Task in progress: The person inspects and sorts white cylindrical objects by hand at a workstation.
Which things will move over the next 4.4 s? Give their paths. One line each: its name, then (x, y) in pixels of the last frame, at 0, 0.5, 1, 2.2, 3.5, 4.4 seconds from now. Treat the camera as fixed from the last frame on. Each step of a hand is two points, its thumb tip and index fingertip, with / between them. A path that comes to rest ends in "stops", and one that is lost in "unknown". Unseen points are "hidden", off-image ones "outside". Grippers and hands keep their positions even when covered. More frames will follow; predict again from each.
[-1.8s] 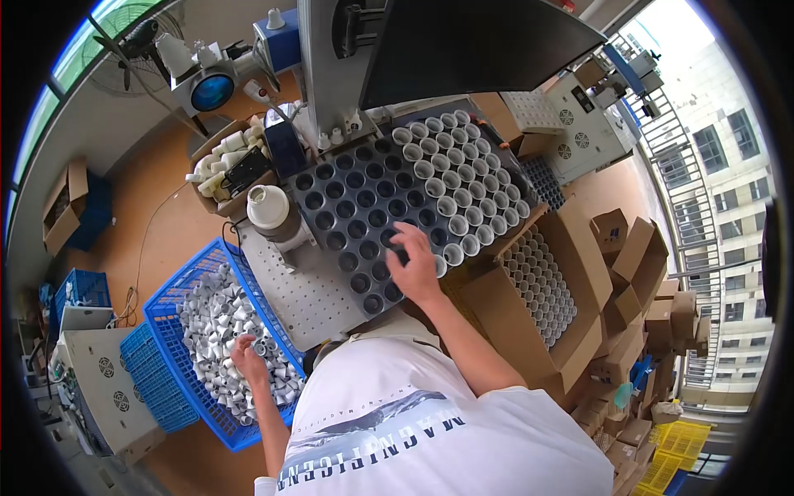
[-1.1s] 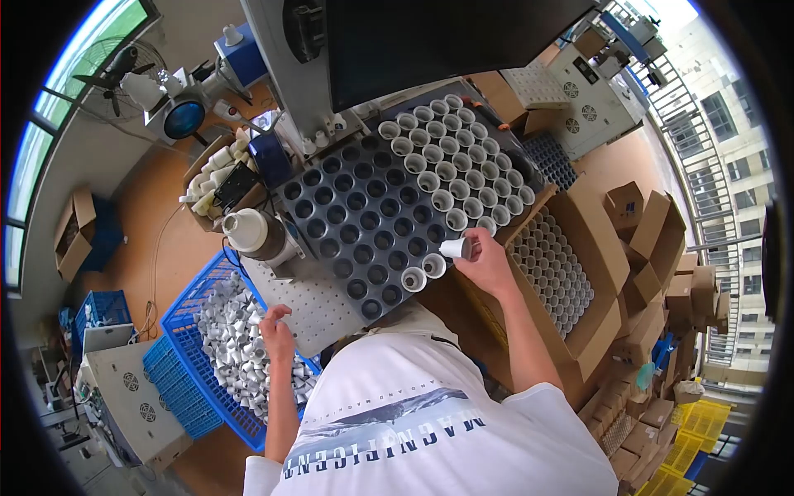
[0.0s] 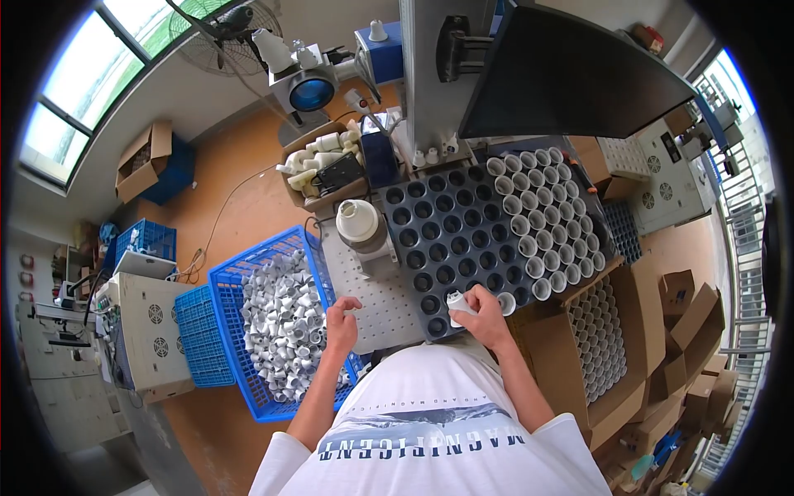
white plastic lamp cup: (460, 308) (455, 309) (456, 308) (356, 219) stops
left hand: (348, 319)/(357, 307) (345, 319)/(354, 306) (335, 303)/(346, 291) (319, 342)/(323, 329) (364, 342)/(375, 331) (360, 334)/(370, 325)
right hand: (454, 314)/(474, 309) (450, 312)/(469, 311) (453, 311)/(470, 311) (425, 275)/(436, 256) (446, 320)/(466, 317) (446, 318)/(466, 319)

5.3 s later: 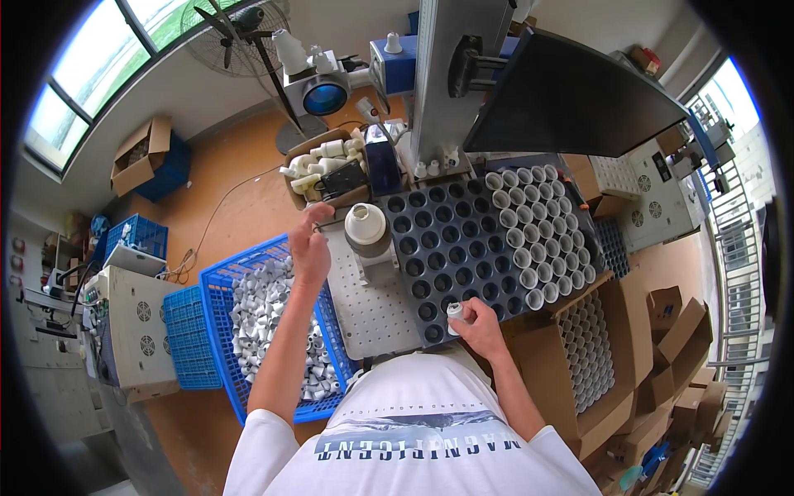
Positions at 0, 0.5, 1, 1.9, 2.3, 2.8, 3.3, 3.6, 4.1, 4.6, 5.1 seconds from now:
white plastic lamp cup: (365, 223) (272, 253) hidden hidden hidden hidden hidden hidden hidden hidden hidden
white plastic lamp cup: (457, 316) (362, 220) (364, 223) (364, 223) (364, 223) (364, 223) (364, 223) (364, 223) (364, 223) (261, 280) hidden
white plastic lamp cup: (486, 317) (486, 317) (486, 317) (475, 316) (471, 310) (474, 312) (476, 312) (480, 312) (486, 312) (363, 221) (363, 222)
left hand: (318, 239)/(329, 214) (255, 257)/(266, 246) (301, 349)/(305, 335) (335, 323)/(347, 310) (344, 333)/(354, 320) (331, 307)/(342, 292) (309, 262)/(321, 240) (313, 241)/(325, 216) (332, 218)/(346, 203) (248, 284)/(258, 277) (247, 366)/(249, 354)
right hand: (452, 320)/(467, 319) (362, 232)/(383, 233) (446, 290)/(459, 264) (471, 319)/(489, 319) (468, 312)/(484, 314) (471, 315)/(485, 316) (473, 313)/(488, 316) (477, 313)/(491, 315) (482, 313)/(496, 316) (367, 233)/(387, 232) (373, 238)/(390, 240)

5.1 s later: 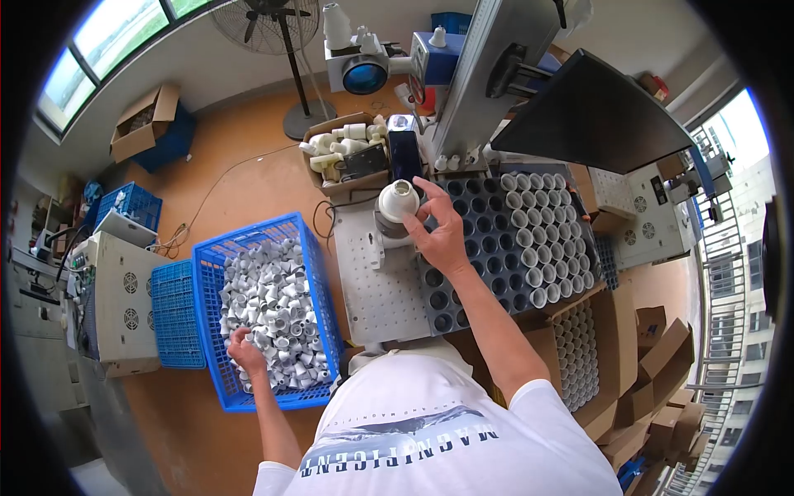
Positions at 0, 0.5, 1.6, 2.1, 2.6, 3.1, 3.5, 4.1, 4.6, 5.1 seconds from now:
white plastic lamp cup: (398, 200) (398, 200) (398, 200) (398, 200) (398, 200) (398, 200) (398, 200) (258, 299) hidden hidden
white plastic lamp cup: hidden hidden hidden hidden (569, 191) (560, 177) (558, 209) (396, 198) stops
left hand: (245, 344)/(248, 332) (350, 339)/(360, 334) (364, 315)/(357, 310) (405, 323)/(410, 315) (460, 319)/(464, 307) (449, 342)/(446, 320) (373, 241)/(369, 209) (258, 298)/(262, 288) (334, 336)/(337, 329) (400, 365)/(402, 362)
right hand: (411, 216)/(427, 219) (464, 351)/(469, 356) (498, 426)/(496, 429) (559, 358)/(558, 360) (569, 195)/(572, 180) (566, 180)/(566, 169) (555, 211)/(565, 211) (397, 210)/(418, 207) (494, 246)/(501, 249) (543, 186)/(548, 173)

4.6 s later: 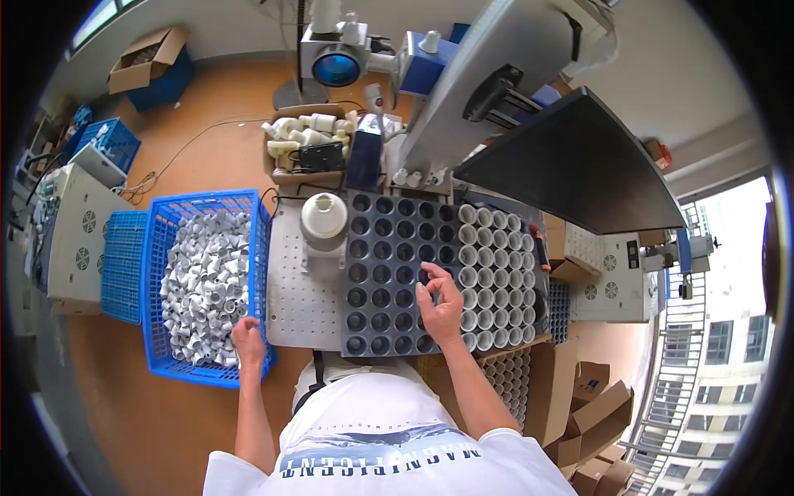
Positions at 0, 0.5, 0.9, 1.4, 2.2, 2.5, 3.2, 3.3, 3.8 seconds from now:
white plastic lamp cup: (324, 215) (324, 215) (324, 215) (324, 215) (324, 215) (324, 215) (324, 215) (328, 212) (172, 283)
white plastic lamp cup: hidden (510, 221) (501, 217) (514, 229) (466, 310) (447, 299) (423, 276) (415, 259) (325, 210)
left hand: (248, 331)/(253, 324) (307, 375)/(311, 373) (320, 388)/(321, 391) (312, 376)/(314, 373) (271, 292)/(282, 275) (268, 246)/(272, 218) (282, 224)/(292, 186) (300, 213)/(315, 189) (173, 289)/(171, 274)
right hand: (422, 285)/(429, 290) (506, 227)/(516, 214) (507, 220)/(507, 216) (514, 235)/(516, 230) (466, 310)/(477, 314) (448, 300)/(466, 310) (424, 278)/(439, 293) (413, 264)/(427, 278) (317, 228)/(334, 230)

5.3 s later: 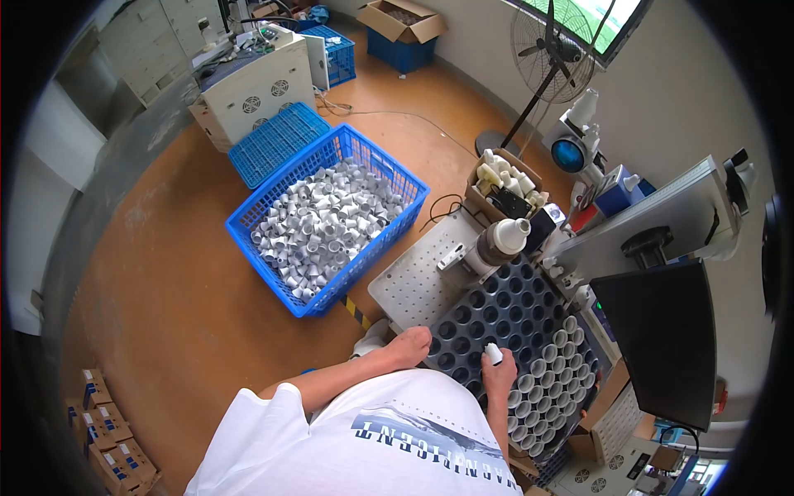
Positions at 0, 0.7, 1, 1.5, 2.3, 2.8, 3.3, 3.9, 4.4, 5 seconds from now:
white plastic lamp cup: (511, 234) (511, 234) (511, 234) (511, 234) (497, 213) hidden hidden hidden hidden hidden
white plastic lamp cup: (494, 355) (491, 363) (493, 363) (497, 357) (531, 249) (510, 235) stops
white plastic lamp cup: hidden hidden hidden hidden hidden (596, 314) (580, 326) (552, 323) (516, 347) (524, 352)
white plastic lamp cup: hidden hidden hidden hidden hidden (603, 323) (584, 323) (564, 323) (534, 336) (525, 333)
left hand: (422, 347)/(427, 345) (428, 347)/(431, 347) (426, 340)/(430, 340) (423, 318)/(432, 320) (494, 205)/(506, 212) (353, 244)/(362, 237) (393, 332)/(405, 326) (392, 336)/(402, 332) (412, 333)/(420, 331) (406, 314)/(417, 312)
right hand: (487, 356)/(499, 351) (484, 364)/(496, 358) (486, 362)/(499, 356) (490, 354)/(503, 350) (528, 250)/(540, 241) (515, 253)/(535, 245) (568, 327)/(585, 327) (534, 323)/(552, 316) (502, 348)/(516, 340) (514, 348)/(524, 346)

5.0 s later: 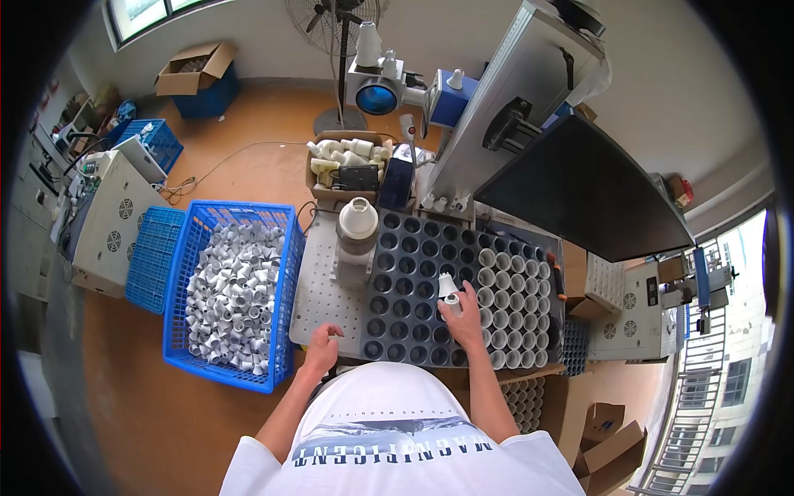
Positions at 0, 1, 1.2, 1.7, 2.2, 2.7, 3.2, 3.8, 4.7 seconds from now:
white plastic lamp cup: (359, 218) (359, 218) (362, 218) (209, 277) hidden hidden hidden hidden hidden
white plastic lamp cup: (452, 304) (450, 308) (445, 286) (356, 215) stops
white plastic lamp cup: (447, 284) (447, 284) (447, 284) (447, 284) (444, 284) (441, 285) (436, 296) stops
left hand: (329, 342)/(338, 333) (309, 239)/(323, 220) (341, 210)/(357, 195) (201, 275)/(209, 271) (256, 337)/(261, 328) (349, 349)/(356, 343) (369, 360)/(369, 357) (369, 363)/(371, 359) (366, 357)/(373, 355)
right hand: (442, 305)/(451, 296) (443, 301)/(449, 298) (437, 279)/(443, 274) (343, 219)/(353, 199) (414, 265)/(437, 245) (432, 287)/(444, 276) (427, 294)/(437, 283) stops

